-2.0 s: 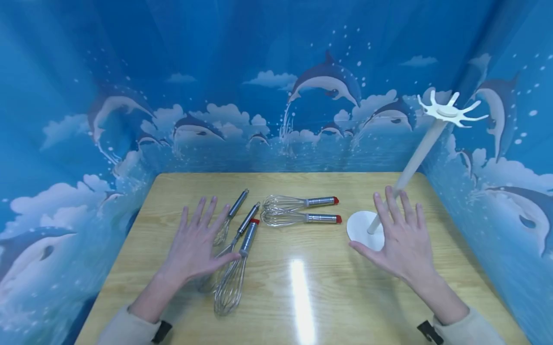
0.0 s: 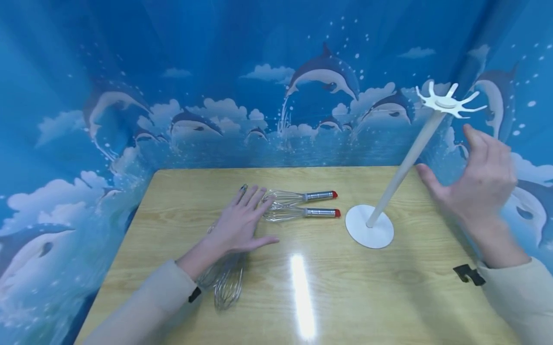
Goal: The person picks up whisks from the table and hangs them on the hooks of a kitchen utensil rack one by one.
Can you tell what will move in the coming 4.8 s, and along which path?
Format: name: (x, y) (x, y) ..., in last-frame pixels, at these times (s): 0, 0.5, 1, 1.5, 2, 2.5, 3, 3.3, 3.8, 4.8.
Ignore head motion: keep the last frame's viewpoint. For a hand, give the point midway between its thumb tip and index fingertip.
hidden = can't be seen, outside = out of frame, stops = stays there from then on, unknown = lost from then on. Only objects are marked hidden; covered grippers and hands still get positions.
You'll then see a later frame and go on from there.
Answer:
left hand: (276, 217) (291, 215) (305, 215) (313, 215) (319, 217) (323, 217) (327, 211) (328, 212) (327, 215) (328, 210)
right hand: (445, 145) (467, 125) (473, 111) (472, 102) stops

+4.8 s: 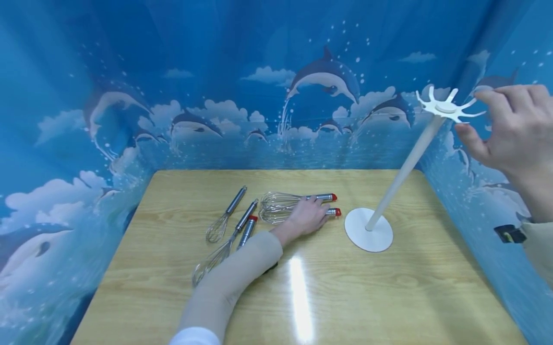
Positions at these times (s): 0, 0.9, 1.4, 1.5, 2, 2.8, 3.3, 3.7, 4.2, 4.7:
steel whisk with red tip: (302, 216) (311, 215) (317, 212) (318, 211) (326, 208) (336, 204) (348, 200) (352, 201) (365, 191) (386, 186)
left hand: (328, 212) (338, 208) (341, 203) (342, 201) (347, 193) (354, 185) (366, 179) (377, 179) (398, 171) (424, 164)

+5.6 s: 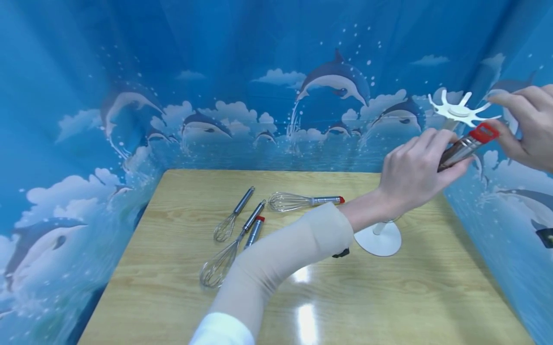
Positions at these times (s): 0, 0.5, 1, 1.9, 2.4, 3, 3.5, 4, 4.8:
steel whisk with red tip: (422, 176) (425, 176) (424, 176) (420, 177) (418, 177) (423, 179) (434, 182) (440, 182) (447, 183)

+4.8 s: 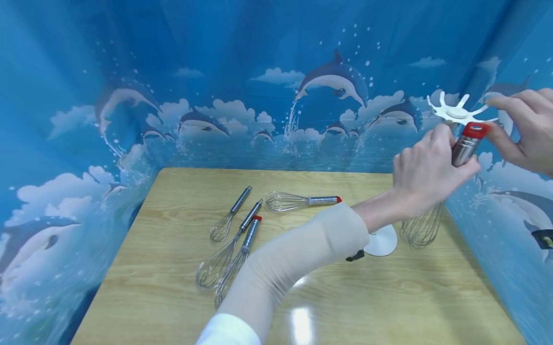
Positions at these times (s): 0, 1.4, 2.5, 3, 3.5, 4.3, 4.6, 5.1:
steel whisk with red tip: (445, 184) (436, 169) (432, 174) stops
left hand: (466, 156) (458, 158) (412, 166) (382, 169) (361, 180) (342, 182) (339, 184) (335, 188)

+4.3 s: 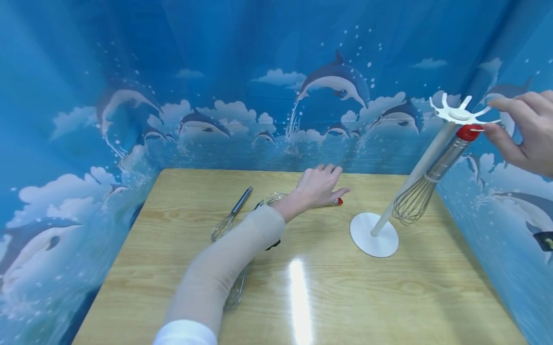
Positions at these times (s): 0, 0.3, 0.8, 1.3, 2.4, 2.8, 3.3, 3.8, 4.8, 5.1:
left hand: (344, 183) (340, 185) (336, 189) (334, 192) (333, 203) (331, 204) (330, 203) (332, 205) (336, 203) (338, 201)

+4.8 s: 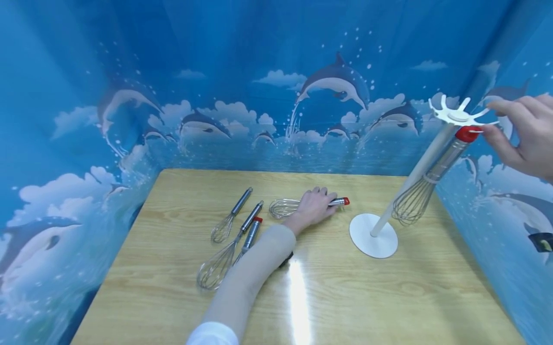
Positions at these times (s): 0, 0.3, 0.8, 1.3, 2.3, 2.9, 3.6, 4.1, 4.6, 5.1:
steel whisk with red tip: (309, 205) (312, 205) (314, 204) (317, 206) (327, 208) (335, 209) (349, 210) (359, 204) (370, 199) (376, 194)
left hand: (335, 204) (337, 202) (339, 200) (342, 200) (353, 200) (361, 201) (375, 201) (388, 195) (402, 190) (408, 184)

